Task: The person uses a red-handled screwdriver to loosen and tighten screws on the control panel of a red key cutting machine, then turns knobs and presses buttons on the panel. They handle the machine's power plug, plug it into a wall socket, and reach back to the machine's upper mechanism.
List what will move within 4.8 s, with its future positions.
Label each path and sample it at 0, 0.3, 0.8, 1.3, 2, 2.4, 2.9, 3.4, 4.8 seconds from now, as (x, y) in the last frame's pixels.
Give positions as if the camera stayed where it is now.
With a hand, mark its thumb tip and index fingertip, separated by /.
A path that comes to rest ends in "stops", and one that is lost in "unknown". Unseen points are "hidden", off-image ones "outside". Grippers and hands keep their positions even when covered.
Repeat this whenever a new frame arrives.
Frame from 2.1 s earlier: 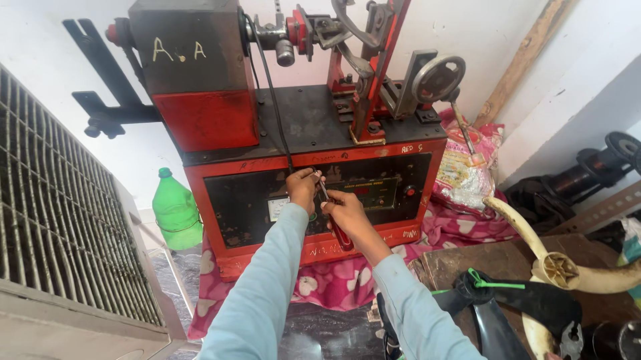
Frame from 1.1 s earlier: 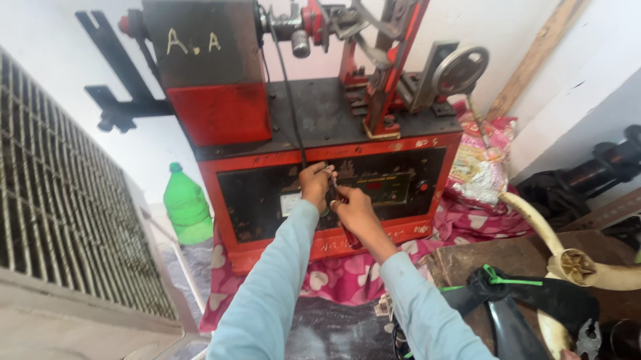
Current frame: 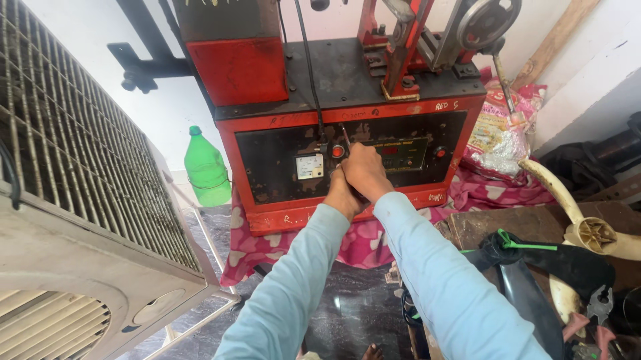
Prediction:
red screwdriver handle: (358, 195) (360, 190) (361, 191) (361, 196) (361, 195) (354, 151) (360, 151) (350, 150) (354, 166)
left hand: (341, 160)/(365, 163) (336, 149)/(365, 166) (342, 160)/(364, 181) (337, 162)/(370, 178) (353, 162)/(377, 173) (348, 128)/(354, 126) (349, 123)/(354, 123) (343, 125)/(351, 126) (347, 124)/(355, 131)
right hand: (344, 161)/(350, 157) (340, 148)/(349, 159) (341, 158)/(340, 169) (344, 158)/(347, 165) (345, 158)/(352, 163) (359, 121)/(354, 133) (353, 130)/(354, 133) (348, 150)/(350, 154) (352, 146)/(355, 149)

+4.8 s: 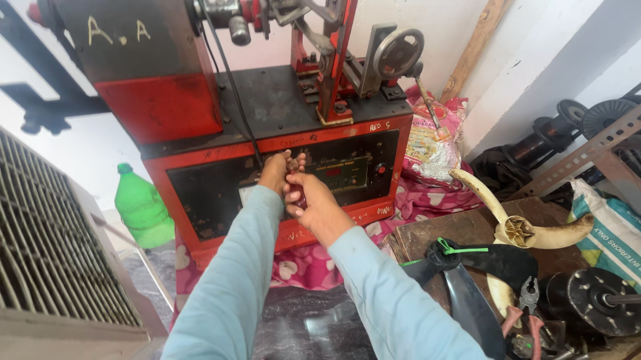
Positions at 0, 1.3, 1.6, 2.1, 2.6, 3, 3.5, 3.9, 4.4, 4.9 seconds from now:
red screwdriver handle: (297, 194) (315, 195) (306, 195) (306, 190) (326, 198) (307, 200) (300, 199) (303, 199) (320, 195) (317, 200)
left hand: (288, 152)/(296, 158) (307, 161)/(316, 170) (304, 164)/(311, 177) (301, 162)/(308, 170) (307, 166)/(314, 176) (297, 166)/(303, 178) (297, 170)/(305, 177) (299, 170)/(306, 179) (305, 165)/(315, 175) (310, 167)/(317, 178)
right hand: (292, 176)/(295, 178) (308, 172)/(309, 182) (301, 174)/(302, 185) (298, 175)/(302, 184) (314, 177)/(322, 186) (302, 177)/(304, 187) (297, 178)/(301, 190) (298, 181)/(303, 191) (312, 173)/(315, 180) (311, 178)/(313, 186)

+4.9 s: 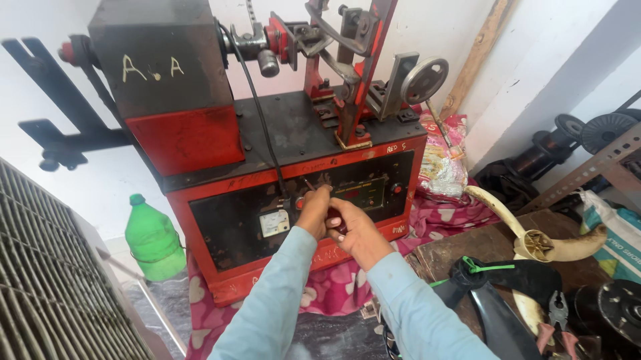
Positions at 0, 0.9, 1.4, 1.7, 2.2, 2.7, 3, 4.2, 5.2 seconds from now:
red screwdriver handle: (337, 219) (315, 218) (324, 214) (330, 213) (312, 216) (333, 219) (311, 223) (323, 214) (335, 212)
left hand: (327, 187)/(334, 197) (315, 190)/(316, 201) (317, 186)/(319, 193) (319, 187)/(327, 192) (310, 188)/(309, 201) (322, 186)/(327, 190) (313, 190)/(317, 197) (321, 191)/(319, 202) (325, 189)/(329, 200)
right hand: (330, 198)/(333, 206) (309, 198)/(315, 209) (317, 193)/(320, 204) (319, 191)/(325, 199) (303, 196)/(310, 208) (323, 196)/(326, 207) (310, 203)/(313, 214) (321, 197)/(322, 205) (330, 194)/(333, 203)

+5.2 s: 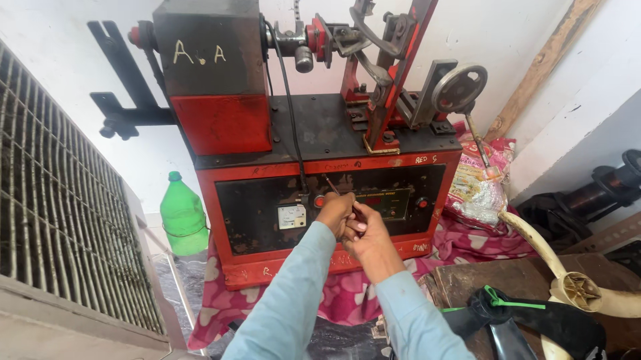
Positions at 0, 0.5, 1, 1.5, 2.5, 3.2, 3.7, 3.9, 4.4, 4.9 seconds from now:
red screwdriver handle: (358, 220) (329, 223) (346, 222) (333, 223) (348, 226) (340, 222) (340, 224) (337, 227) (344, 226) (341, 220)
left hand: (351, 195)/(353, 207) (336, 201)/(331, 214) (346, 201)/(342, 212) (341, 199)/(337, 215) (349, 204)/(342, 213) (346, 200)/(337, 207) (346, 201)/(343, 215) (349, 198)/(350, 210) (347, 201)/(344, 214) (347, 198)/(344, 212)
right hand: (356, 201)/(357, 210) (335, 207)/(329, 213) (347, 208)/(345, 216) (335, 201)/(336, 216) (351, 211)/(347, 215) (343, 205)/(339, 219) (344, 207)/(341, 222) (341, 209)/(341, 226) (348, 210)/(344, 217) (345, 203)/(340, 210)

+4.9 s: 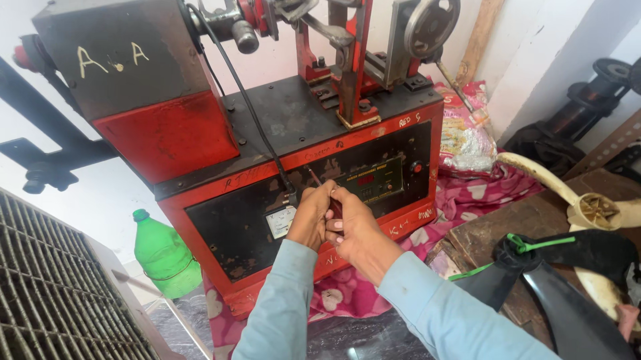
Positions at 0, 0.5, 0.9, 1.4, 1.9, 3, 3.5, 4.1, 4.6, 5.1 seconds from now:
red screwdriver handle: (335, 209) (337, 214) (342, 212) (352, 210) (333, 213) (284, 228) (285, 179) (325, 154) (321, 198) (337, 185)
metal screwdriver shaft: (314, 177) (318, 177) (321, 177) (321, 179) (316, 179) (292, 154) hidden hidden (312, 132) (316, 124)
left hand: (334, 184)/(335, 199) (338, 185)/(342, 198) (343, 181)/(345, 192) (343, 185)/(345, 196) (334, 185)/(333, 197) (295, 169)/(302, 190) (302, 200)/(287, 198) (336, 165)/(324, 168) (329, 150)/(326, 156) (337, 151)/(341, 155)
right hand: (333, 189)/(331, 198) (336, 192)/(335, 206) (337, 192)/(344, 209) (349, 192)/(349, 202) (331, 193)/(331, 208) (318, 205)/(302, 181) (308, 180)/(298, 176) (327, 151)/(332, 138) (309, 133)/(293, 93) (316, 102)/(308, 117)

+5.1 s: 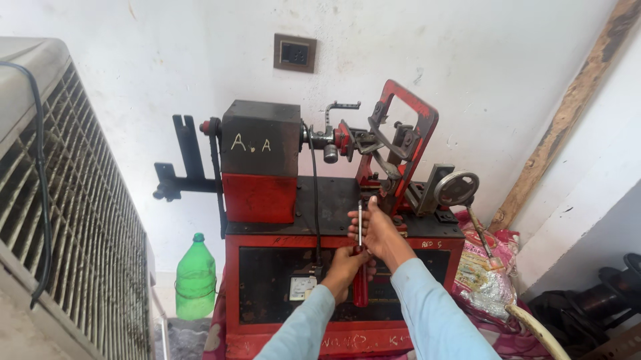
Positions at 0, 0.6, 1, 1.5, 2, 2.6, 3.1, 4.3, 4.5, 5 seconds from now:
red screwdriver handle: (360, 280) (367, 213) (373, 237) (400, 220) (358, 217) (338, 203) (360, 220) (367, 247) (363, 236) (358, 219)
metal screwdriver shaft: (360, 223) (385, 184) (385, 199) (408, 193) (402, 199) (396, 182) (404, 182) (390, 215) (385, 210) (372, 197)
left hand: (370, 251)/(371, 255) (379, 215)/(373, 230) (385, 242)/(375, 250) (411, 229)/(396, 236) (369, 225)/(355, 223) (346, 212)/(338, 196) (363, 229)/(358, 208) (377, 246)/(368, 260) (374, 237)/(360, 246) (369, 218)/(363, 214)
right hand: (365, 206)/(355, 215) (393, 157)/(387, 165) (386, 184)/(382, 193) (421, 172)/(421, 175) (381, 168)/(374, 172) (363, 185)/(361, 179) (386, 207)/(374, 203) (418, 155)/(417, 176) (419, 152)/(416, 174) (388, 145)/(383, 170)

